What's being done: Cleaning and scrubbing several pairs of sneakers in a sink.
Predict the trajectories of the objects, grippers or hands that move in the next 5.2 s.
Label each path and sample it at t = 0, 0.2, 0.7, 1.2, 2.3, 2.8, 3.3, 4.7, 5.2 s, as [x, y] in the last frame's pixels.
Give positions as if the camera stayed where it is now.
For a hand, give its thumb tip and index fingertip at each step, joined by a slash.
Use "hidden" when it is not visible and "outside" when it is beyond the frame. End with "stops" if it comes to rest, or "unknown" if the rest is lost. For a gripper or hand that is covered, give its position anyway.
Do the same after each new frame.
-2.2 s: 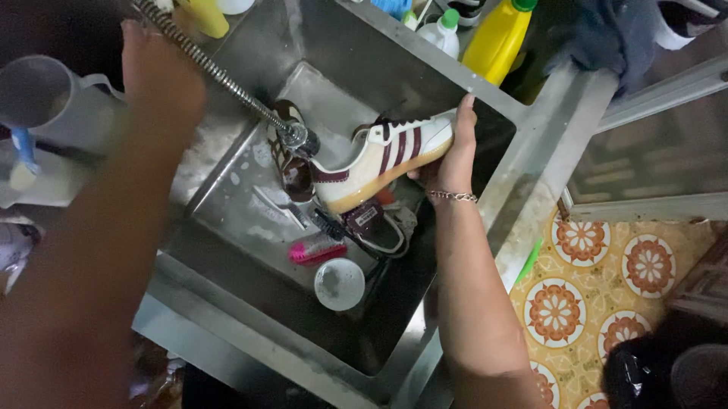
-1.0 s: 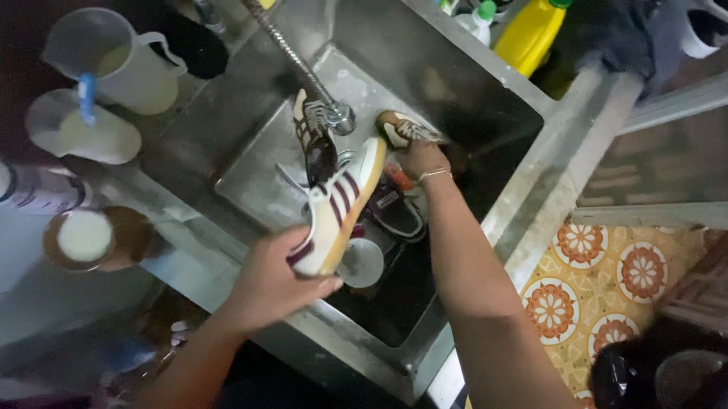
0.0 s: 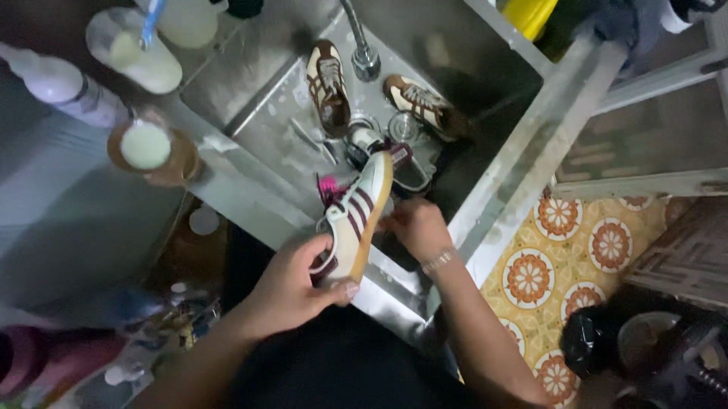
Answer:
white sneaker with maroon stripes and gum sole: [356, 222] [363, 230] [392, 252] [417, 256] [419, 262] [420, 268] [424, 272] [413, 276] [416, 265]
scrub brush with orange handle and white head: [388, 214] [404, 221] [460, 245] [423, 284] [414, 308] [448, 272] [439, 286] [417, 313] [419, 298]
left hand: [357, 288]/[352, 258] [361, 301]/[350, 244] [394, 314]/[397, 270] [410, 322]/[418, 279] [405, 327]/[412, 287] [406, 330]/[411, 296] [406, 334]/[416, 296] [398, 342]/[410, 297] [405, 336]/[412, 296]
right hand: [386, 224]/[396, 220] [380, 217]/[381, 214] [452, 257]/[460, 238] [419, 291]/[429, 274] [415, 307]/[427, 292] [430, 294]/[443, 284] [438, 299]/[442, 285] [433, 303]/[432, 305] [418, 309]/[421, 300]

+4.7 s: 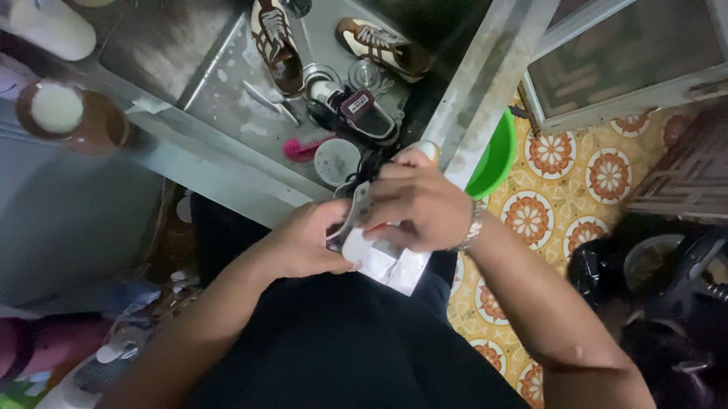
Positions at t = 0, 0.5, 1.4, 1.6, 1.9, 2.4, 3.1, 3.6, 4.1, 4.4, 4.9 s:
white sneaker with maroon stripes and gum sole: [366, 202] [366, 190] [365, 184] [361, 187] [362, 208] [367, 217] [353, 217] [351, 219] [354, 217] [355, 215] [350, 224]
scrub brush with orange handle and white head: [371, 235] [372, 221] [378, 251] [433, 201] [399, 215] [417, 218] [406, 226] [415, 213] [373, 245] [374, 243] [399, 216]
left hand: [357, 268]/[368, 225] [362, 260]/[369, 223] [376, 254]/[369, 209] [362, 261]/[360, 214] [365, 286]/[363, 227] [365, 300]/[356, 252] [339, 295]/[352, 234] [345, 247]/[349, 231] [348, 236]/[357, 208] [346, 238]/[356, 205] [346, 240]/[354, 211]
right hand: [385, 222]/[381, 223] [370, 230]/[370, 220] [377, 242]/[383, 231] [422, 206]/[429, 202] [388, 223]/[400, 216] [398, 225]/[412, 216] [397, 229]/[405, 220] [398, 224]/[406, 214] [371, 245]/[385, 224] [370, 243]/[387, 229] [383, 226]/[395, 210]

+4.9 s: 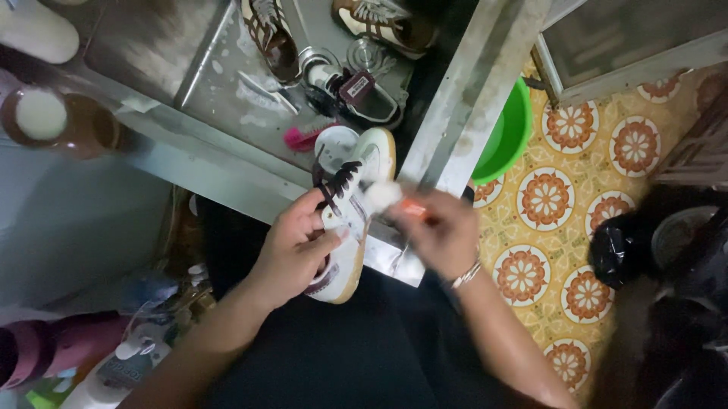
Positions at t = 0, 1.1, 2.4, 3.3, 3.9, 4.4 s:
white sneaker with maroon stripes and gum sole: [350, 216] [355, 210] [362, 210] [349, 174] [352, 176] [357, 178]
scrub brush with orange handle and white head: [402, 204] [400, 214] [368, 260] [405, 224] [431, 215] [442, 213]
left hand: [346, 232]/[354, 202] [338, 216]/[354, 188] [350, 213]/[373, 193] [370, 259]/[359, 205] [387, 231]/[378, 213] [394, 232]/[385, 212]
right hand: [384, 216]/[397, 199] [386, 227]/[392, 213] [367, 258]/[369, 237] [394, 230]/[402, 213] [421, 222]/[436, 217] [421, 218]/[434, 210]

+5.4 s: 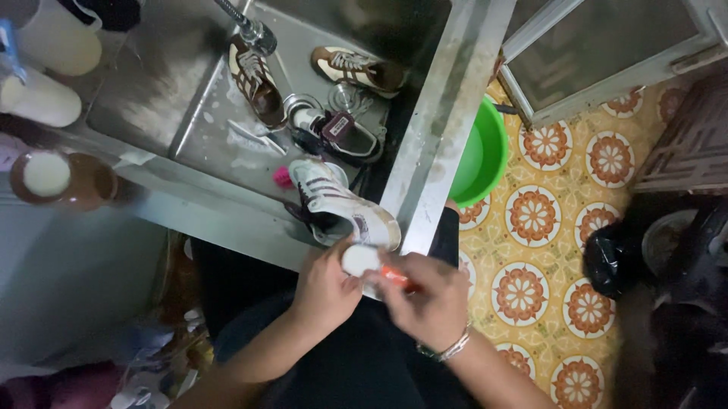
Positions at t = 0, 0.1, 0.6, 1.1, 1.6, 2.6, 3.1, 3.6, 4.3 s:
white sneaker with maroon stripes and gum sole: [339, 209] [340, 219] [316, 197] [282, 186] [319, 176] [350, 246] [353, 248] [347, 251] [349, 255]
scrub brush with orange handle and white head: [383, 270] [420, 235] [390, 163] [400, 160] [410, 156] [421, 206] [428, 201] [394, 228] [394, 232]
left hand: [368, 269]/[355, 237] [363, 275]/[361, 247] [337, 243]/[324, 217] [292, 221]/[283, 196] [312, 154]/[321, 151] [386, 190]/[392, 203] [391, 193]/[393, 209] [390, 186]/[392, 199] [388, 186]/[390, 201]
right hand: [393, 263]/[399, 254] [403, 244]/[413, 235] [389, 177]/[389, 155] [325, 193]/[325, 174] [414, 179]/[412, 145] [410, 215]/[419, 206] [418, 209]/[424, 197] [384, 233]/[394, 226] [383, 234]/[389, 232]

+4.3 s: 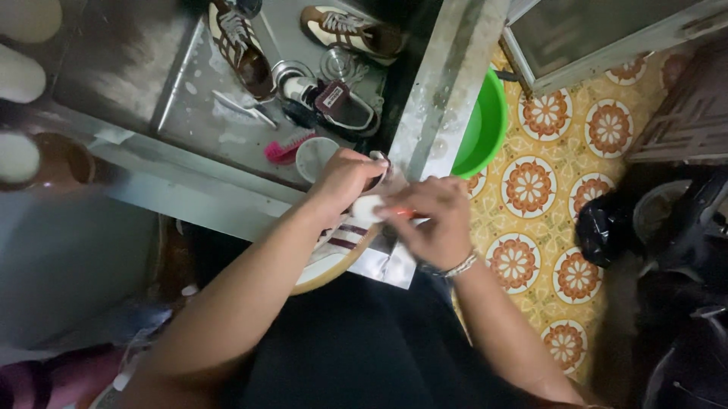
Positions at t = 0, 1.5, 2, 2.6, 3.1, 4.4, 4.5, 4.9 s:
scrub brush with orange handle and white head: [390, 211] [419, 193] [401, 205] [423, 184] [396, 208] [423, 194] [414, 198] [385, 210]
left hand: [383, 162]/[385, 178] [371, 146]/[351, 194] [370, 151]/[362, 204] [364, 148]/[345, 197] [363, 145]/[384, 195] [362, 157]/[349, 204] [355, 151]/[379, 205] [342, 140]/[393, 191]
right hand: [379, 214]/[385, 211] [412, 201]/[414, 192] [391, 210]/[396, 206] [410, 193]/[415, 187] [386, 214]/[394, 213] [408, 198]/[414, 194] [404, 199]/[408, 199] [377, 212]/[375, 212]

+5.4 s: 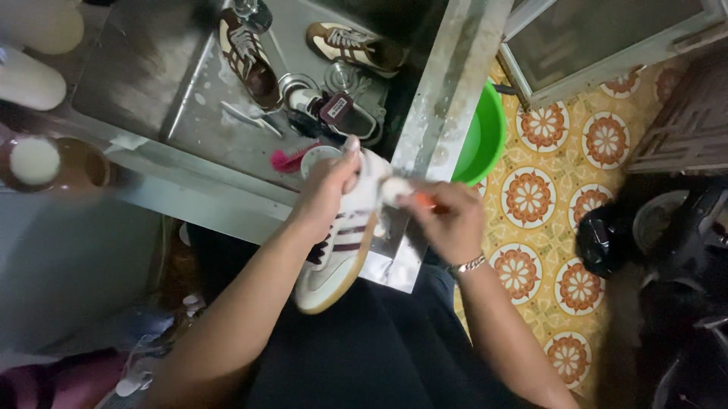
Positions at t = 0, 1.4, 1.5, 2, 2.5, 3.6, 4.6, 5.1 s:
white sneaker with maroon stripes and gum sole: [345, 233] [331, 207] [329, 203] [335, 204] [337, 212] [340, 206] [344, 208] [342, 217]
scrub brush with orange handle and white head: [415, 198] [419, 178] [392, 192] [362, 217] [410, 187] [364, 229] [361, 229] [407, 201]
left hand: [351, 143]/[348, 186] [360, 230]/[361, 208] [361, 236]/[357, 210] [371, 259]/[372, 218] [378, 268]/[375, 221] [369, 266]/[372, 214] [380, 268]/[385, 228] [384, 269]/[377, 221]
right hand: [404, 203]/[418, 197] [407, 188]/[420, 160] [389, 195]/[395, 183] [358, 225]/[361, 205] [397, 191]/[408, 176] [359, 241]/[364, 221] [353, 237]/[358, 214] [391, 209]/[407, 191]

